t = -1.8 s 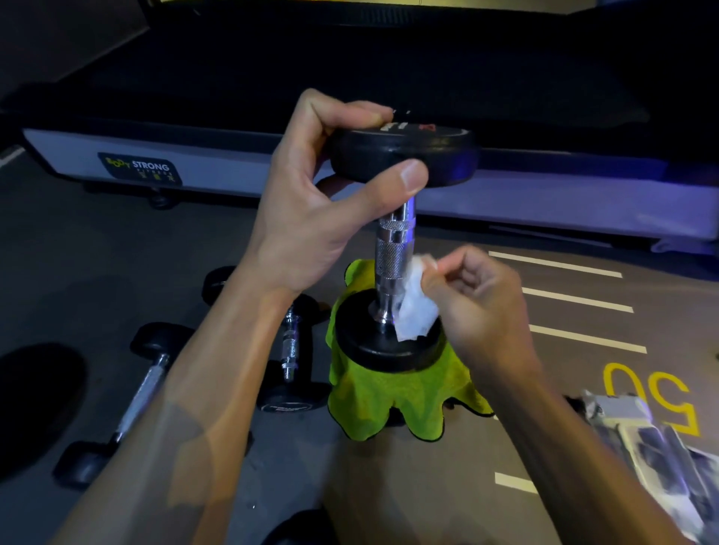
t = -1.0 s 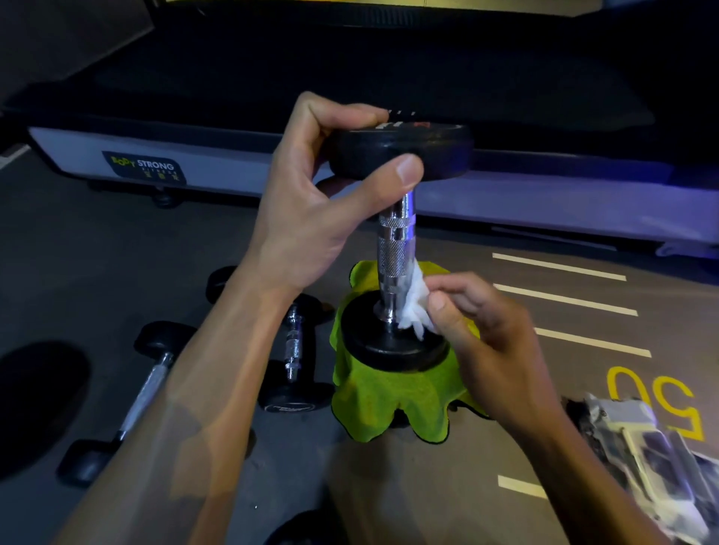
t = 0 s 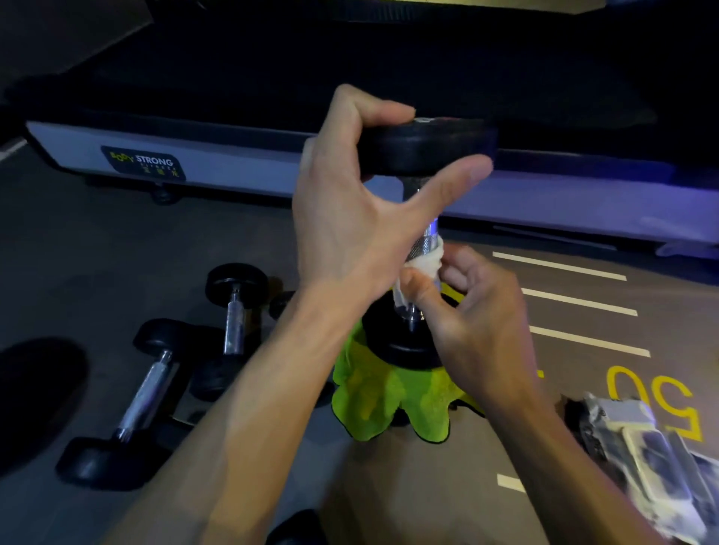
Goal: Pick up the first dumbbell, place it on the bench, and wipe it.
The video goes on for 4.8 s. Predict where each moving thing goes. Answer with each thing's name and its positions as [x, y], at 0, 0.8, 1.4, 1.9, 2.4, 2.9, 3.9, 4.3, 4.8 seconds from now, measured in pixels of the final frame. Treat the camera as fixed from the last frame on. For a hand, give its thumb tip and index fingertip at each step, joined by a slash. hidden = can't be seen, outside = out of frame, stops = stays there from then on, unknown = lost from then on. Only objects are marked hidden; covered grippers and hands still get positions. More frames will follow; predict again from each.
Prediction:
black dumbbell with chrome handle: [420, 244] [419, 244] [426, 258] [446, 253] [446, 253] [430, 257] [435, 252] stops
white wet wipe: [420, 270] [419, 287] [421, 308] [446, 298] [450, 298] [425, 297] [425, 288] [431, 300] [431, 288]
left hand: [483, 161]/[404, 126] [440, 163]/[403, 113] [403, 174]/[415, 128] [476, 169]/[464, 112] [462, 169]/[461, 118] [474, 170]/[476, 117] [448, 150]/[458, 114] [459, 147]/[462, 112] [449, 142]/[462, 111]
right hand: [405, 274]/[407, 260] [407, 293]/[405, 285] [418, 309]/[401, 296] [438, 301]/[430, 295] [447, 295]/[429, 299] [422, 291]/[405, 283] [405, 289]/[405, 295] [399, 308]/[421, 300] [411, 271]/[419, 309]

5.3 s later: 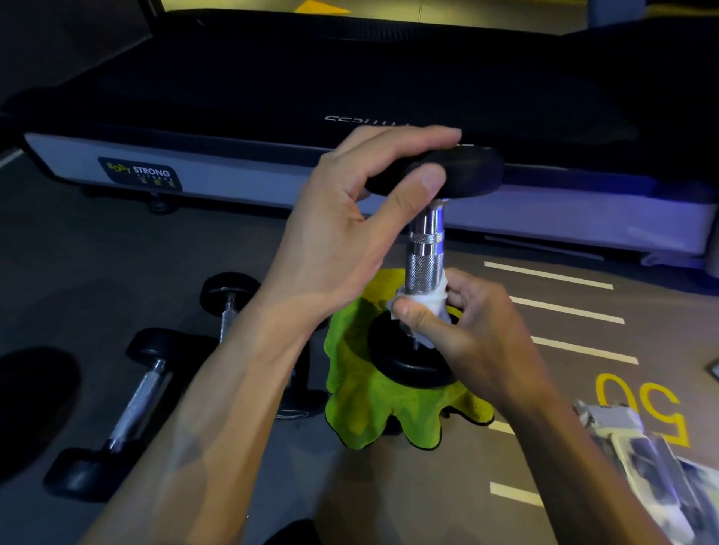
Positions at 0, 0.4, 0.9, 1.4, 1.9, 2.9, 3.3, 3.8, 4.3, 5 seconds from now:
black dumbbell with chrome handle: [426, 262] [434, 262] [433, 260] [435, 259] [443, 256] [456, 257] [449, 255] [441, 252] [455, 258] [450, 257]
white wet wipe: [426, 307] [442, 321] [461, 312] [427, 297] [431, 291] [448, 282] [429, 278] [462, 272] [474, 274] [461, 268]
left hand: [428, 172]/[445, 138] [460, 171]/[458, 135] [459, 166]/[456, 128] [459, 166]/[457, 129] [480, 168]/[473, 135] [500, 167]/[493, 129] [485, 168]/[473, 129] [410, 174]/[417, 138] [452, 181]/[461, 140] [435, 173]/[447, 137]
right hand: [397, 306]/[404, 300] [449, 308]/[425, 326] [469, 330]/[418, 291] [437, 286]/[414, 276] [414, 287]/[440, 294] [439, 267]/[424, 284] [418, 288]/[429, 281] [440, 255]/[440, 299] [442, 265]/[436, 265] [458, 238]/[429, 269]

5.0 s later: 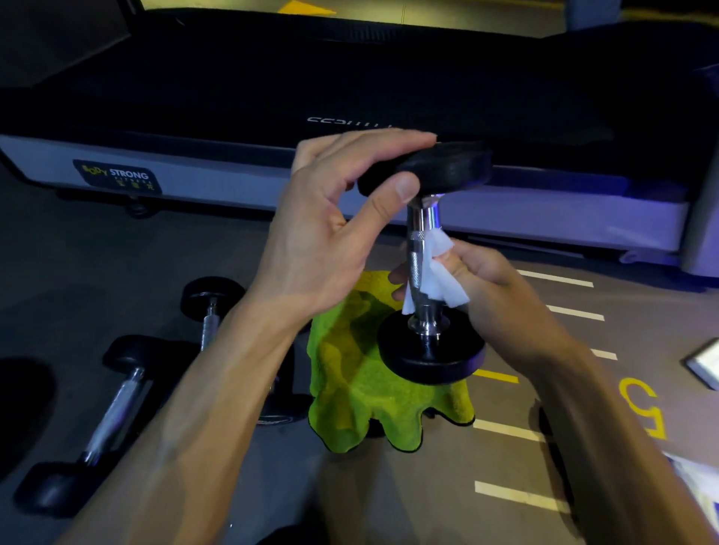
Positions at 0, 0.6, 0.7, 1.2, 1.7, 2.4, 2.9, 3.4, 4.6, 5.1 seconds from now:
black dumbbell with chrome handle: [424, 261] [424, 256] [426, 259] [418, 257] [426, 270] [397, 267] [413, 263] [428, 265] [429, 265] [400, 269]
white wet wipe: [437, 271] [423, 243] [438, 247] [416, 216] [429, 247] [401, 241] [431, 211] [443, 233] [444, 232] [402, 259]
left hand: [404, 177]/[416, 140] [415, 172]/[422, 136] [412, 172]/[421, 138] [410, 175]/[418, 138] [417, 188]/[446, 144] [370, 173]/[384, 134] [418, 172]/[428, 126] [449, 171]/[451, 137] [453, 187]/[430, 140] [445, 187]/[420, 143]
right hand: [432, 241]/[406, 272] [431, 216]/[406, 251] [442, 207]/[404, 249] [408, 211]/[407, 222] [442, 199]/[413, 240] [396, 228]/[399, 222] [420, 210]/[396, 223] [425, 218]/[419, 225] [425, 205]/[422, 214] [415, 236]/[386, 231]

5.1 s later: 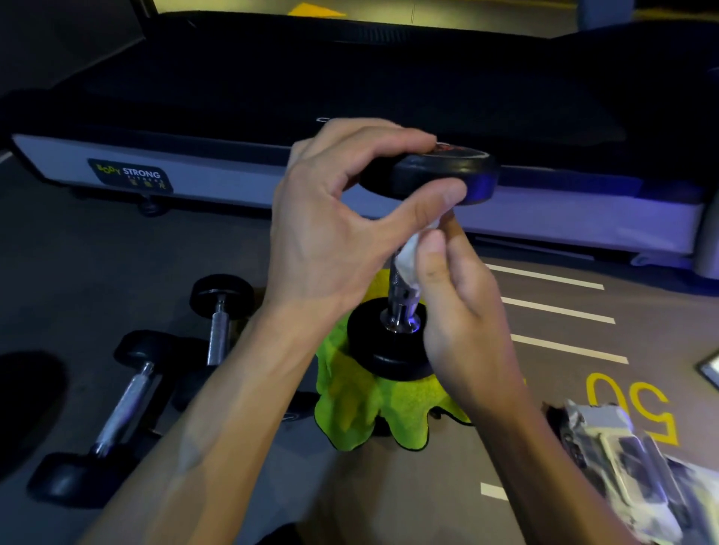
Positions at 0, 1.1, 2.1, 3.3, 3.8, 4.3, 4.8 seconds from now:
black dumbbell with chrome handle: [409, 264] [407, 254] [417, 255] [449, 257] [402, 266] [405, 271] [394, 264]
white wet wipe: [411, 255] [410, 235] [426, 254] [458, 304] [412, 297] [412, 284] [394, 273]
left hand: [456, 182]/[430, 139] [414, 134]/[431, 118] [444, 141]/[450, 120] [438, 180]/[456, 132] [448, 194]/[421, 147] [423, 164]/[435, 149] [389, 154]/[403, 137]
right hand: [424, 232]/[396, 226] [418, 208]/[404, 230] [403, 250]/[398, 250] [430, 303]/[430, 301] [381, 295]/[382, 274] [379, 279]/[383, 288] [388, 282]/[392, 209]

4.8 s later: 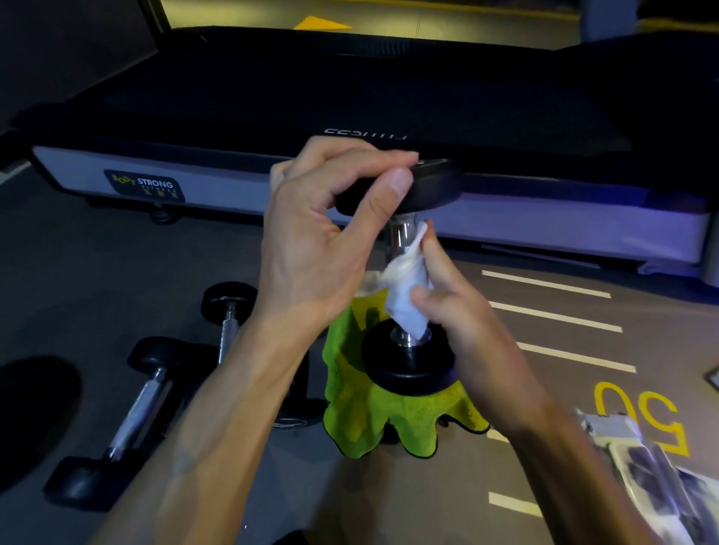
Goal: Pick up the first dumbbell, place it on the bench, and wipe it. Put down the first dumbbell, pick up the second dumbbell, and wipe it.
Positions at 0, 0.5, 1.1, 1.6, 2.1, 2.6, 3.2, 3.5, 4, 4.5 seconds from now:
black dumbbell with chrome handle: [406, 276] [413, 279] [411, 273] [396, 272] [394, 274] [328, 339] outside outside outside outside
white wet wipe: [404, 284] [404, 265] [405, 314] [405, 317] [421, 341] [404, 365] [317, 499] [317, 498] [310, 493] [320, 468]
left hand: [401, 173]/[415, 157] [419, 177]/[430, 161] [401, 186]/[400, 144] [398, 266]/[410, 271] [392, 267]/[404, 275] [329, 315]/[342, 334] outside [236, 537]/outside [255, 486]/[256, 484] [280, 425]/[292, 409]
right hand: [399, 293]/[402, 223] [407, 223]/[403, 244] [400, 312]/[394, 295] [409, 313]/[404, 325] [416, 338]/[427, 353] [410, 352]/[400, 368] [333, 473]/[315, 501] [332, 476]/[316, 494] [323, 480]/[314, 484] [345, 467]/[363, 466]

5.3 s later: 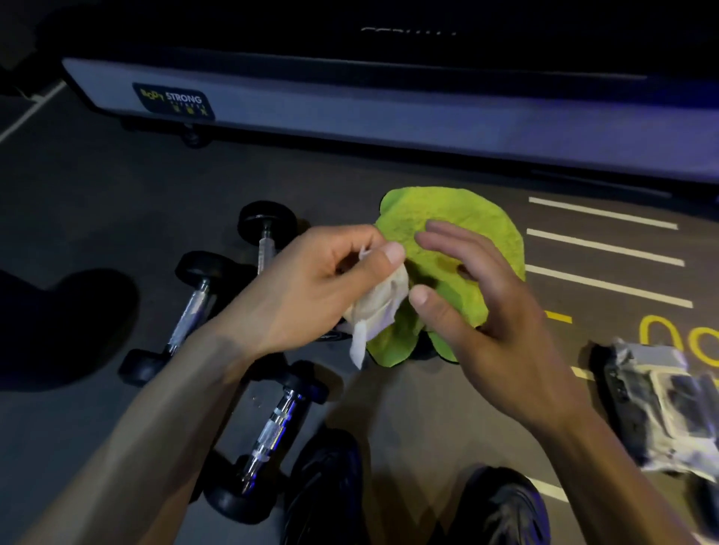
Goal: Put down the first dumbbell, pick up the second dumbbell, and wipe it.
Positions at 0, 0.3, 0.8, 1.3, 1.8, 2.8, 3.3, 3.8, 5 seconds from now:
white wet wipe: [376, 301] [400, 284] [411, 239] [392, 213] [416, 256] [437, 282] [402, 274] [378, 283] [395, 244]
left hand: [401, 250]/[376, 293] [413, 260]/[393, 256] [400, 231]/[394, 244] [386, 178]/[389, 189] [385, 212]/[384, 226] [371, 268]/[385, 243] [363, 246]/[384, 250] [358, 236]/[363, 239] [388, 235]/[397, 188]
right hand: [412, 294]/[411, 248] [413, 254]/[420, 265] [442, 209]/[457, 215] [433, 202]/[421, 201] [460, 210]/[432, 216] [492, 225]/[459, 231] [464, 251]/[430, 251] [449, 245]/[429, 252] [396, 243]/[411, 241]

